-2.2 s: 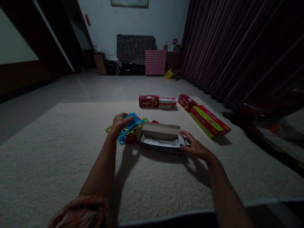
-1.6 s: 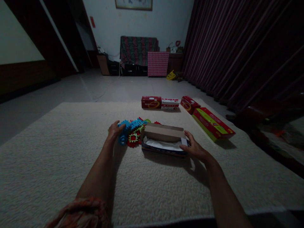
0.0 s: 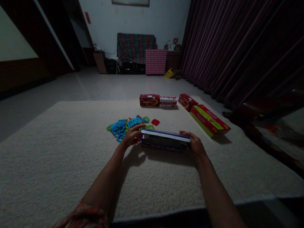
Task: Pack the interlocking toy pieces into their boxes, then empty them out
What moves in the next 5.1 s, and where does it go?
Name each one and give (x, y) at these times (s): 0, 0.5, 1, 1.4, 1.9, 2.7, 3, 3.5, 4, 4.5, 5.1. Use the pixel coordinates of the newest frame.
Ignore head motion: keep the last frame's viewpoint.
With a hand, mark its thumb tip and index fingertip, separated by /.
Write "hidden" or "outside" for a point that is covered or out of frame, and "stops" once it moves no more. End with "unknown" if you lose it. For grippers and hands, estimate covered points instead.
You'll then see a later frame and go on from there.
blue cardboard box: (165, 140) (165, 139) (164, 138) (164, 138) (163, 138) (167, 138) (166, 138) (166, 138) (168, 139) (145, 114) (128, 103)
left hand: (141, 132)/(144, 126) (147, 134)/(147, 132) (146, 131)/(148, 129) (147, 131)/(148, 128) (143, 132)/(144, 126) (148, 136)/(149, 133) (148, 137)/(149, 135) (148, 137)/(148, 137) (152, 144)/(152, 134) (132, 118)/(130, 111) (119, 107)/(119, 104)
right hand: (184, 136)/(183, 135) (188, 132)/(182, 132) (179, 138)/(180, 134) (179, 139)/(180, 134) (180, 138)/(180, 133) (183, 140)/(184, 135) (185, 137)/(184, 137) (182, 140)/(181, 135) (182, 137)/(182, 132) (183, 117)/(178, 117) (170, 119)/(168, 120)

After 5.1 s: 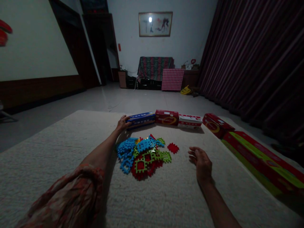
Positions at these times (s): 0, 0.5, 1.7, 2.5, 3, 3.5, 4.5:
red and yellow-green box: (264, 161) (264, 161) (264, 161) (223, 175) (191, 192) (191, 188) (192, 187)
left hand: (131, 122)/(131, 118) (134, 123)/(136, 117) (199, 150)/(206, 150) (197, 162)/(198, 150) (162, 171)/(164, 165) (163, 175)/(166, 170) (163, 177)/(164, 160)
right hand: (196, 149)/(192, 148) (177, 142)/(174, 142) (233, 155)/(239, 145) (258, 209)/(249, 176) (225, 227)/(210, 187) (215, 216)/(206, 184) (198, 206)/(190, 178)

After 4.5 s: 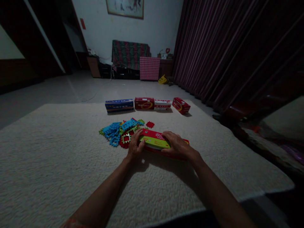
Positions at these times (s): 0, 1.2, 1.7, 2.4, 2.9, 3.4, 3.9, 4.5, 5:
red and yellow-green box: (161, 142) (164, 139) (164, 138) (163, 138) (163, 138) (166, 139) (168, 142) stops
bunch of purple toy pieces: hidden hidden (154, 143) (154, 143) (154, 143) (154, 143) (154, 143) (161, 144) (162, 143)
left hand: (143, 140)/(143, 130) (147, 122)/(148, 122) (144, 124)/(142, 116) (142, 131)/(146, 127) (142, 131)/(145, 127) (144, 132)/(148, 129) (151, 136)/(154, 136) (162, 150)/(155, 141) (162, 150)/(160, 136)
right hand: (164, 150)/(160, 137) (170, 125)/(167, 122) (172, 134)/(167, 129) (160, 144)/(150, 140) (159, 147)/(147, 142) (163, 143)/(151, 138) (182, 133)/(180, 128) (180, 134)/(177, 130) (180, 134)/(175, 132)

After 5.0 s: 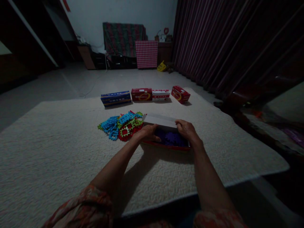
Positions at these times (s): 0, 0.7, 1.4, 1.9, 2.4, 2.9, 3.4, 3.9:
bunch of purple toy pieces: (159, 135) (159, 135) (118, 118) (110, 133) stops
bunch of purple toy pieces: hidden hidden (168, 138) (168, 138) (168, 138) (169, 137) (168, 139) (155, 127)
left hand: (160, 141)/(158, 128) (158, 141)/(164, 133) (121, 121)/(122, 114) (119, 120)/(118, 114) unknown

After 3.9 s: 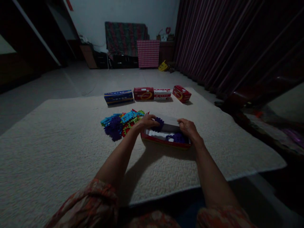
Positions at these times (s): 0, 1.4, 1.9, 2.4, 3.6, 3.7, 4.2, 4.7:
bunch of purple toy pieces: (171, 138) hidden (164, 128) hidden hidden hidden hidden hidden

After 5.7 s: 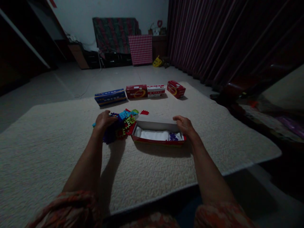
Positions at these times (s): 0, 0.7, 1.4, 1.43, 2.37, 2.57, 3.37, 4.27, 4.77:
purple toy piece: (174, 137) (174, 137) (172, 136) (172, 135) (107, 125) hidden hidden hidden hidden
right hand: (178, 121)/(172, 119) (177, 121)/(171, 119) (175, 121)/(170, 121) (175, 121)/(170, 121) (175, 118)/(179, 113) (176, 118)/(179, 109) (176, 123)/(177, 121) (177, 125)/(179, 113) (180, 119)/(177, 115)

